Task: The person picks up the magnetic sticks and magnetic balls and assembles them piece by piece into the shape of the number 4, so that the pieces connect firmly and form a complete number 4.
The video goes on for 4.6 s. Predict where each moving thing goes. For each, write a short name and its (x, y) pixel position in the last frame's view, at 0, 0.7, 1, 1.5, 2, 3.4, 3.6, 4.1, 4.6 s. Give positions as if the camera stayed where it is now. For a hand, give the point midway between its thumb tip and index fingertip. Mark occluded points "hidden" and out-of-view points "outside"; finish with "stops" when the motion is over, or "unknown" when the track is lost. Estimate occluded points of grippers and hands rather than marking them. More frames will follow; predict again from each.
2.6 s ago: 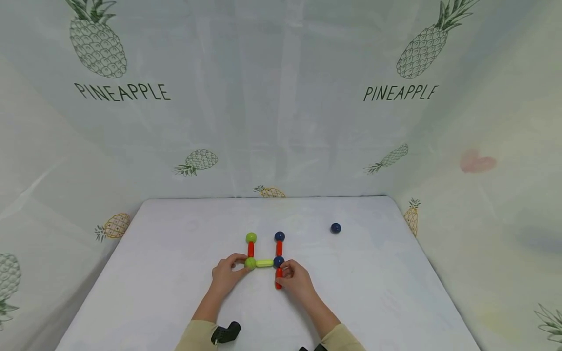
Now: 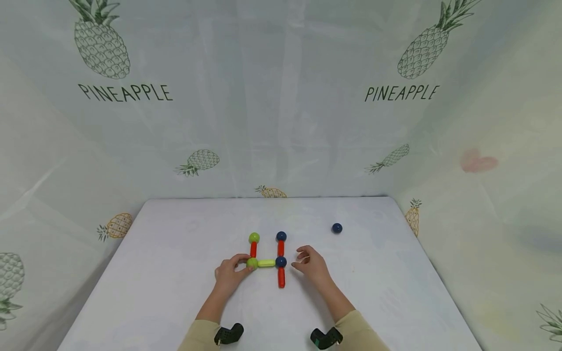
dark blue magnetic ball: (337, 228) (337, 228) (337, 228) (337, 228) (336, 229) (336, 230) (337, 231) (334, 234) (325, 240)
right hand: (296, 261) (321, 242) (330, 240) (337, 237) (336, 234) (336, 232) (336, 232) (331, 235) (323, 242)

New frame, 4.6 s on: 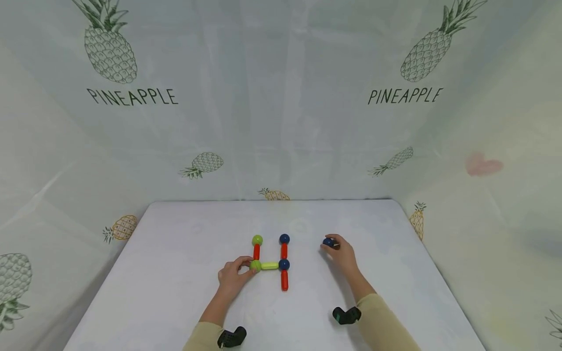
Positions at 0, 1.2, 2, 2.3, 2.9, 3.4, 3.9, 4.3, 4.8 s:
dark blue magnetic ball: (328, 243) (301, 266) (294, 279) (293, 283) (291, 288) (290, 291) (288, 296) stops
right hand: (326, 244) (298, 270) (291, 283) (289, 289) (287, 294) (286, 297) stops

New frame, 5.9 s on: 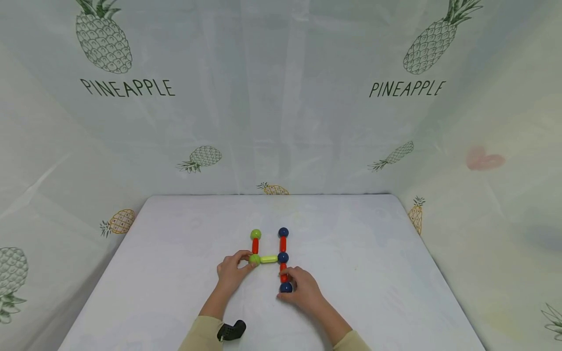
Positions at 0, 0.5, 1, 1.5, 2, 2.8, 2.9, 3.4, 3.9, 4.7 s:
right hand: (278, 291) (277, 291) (277, 291) (277, 291) (280, 283) (278, 259) stops

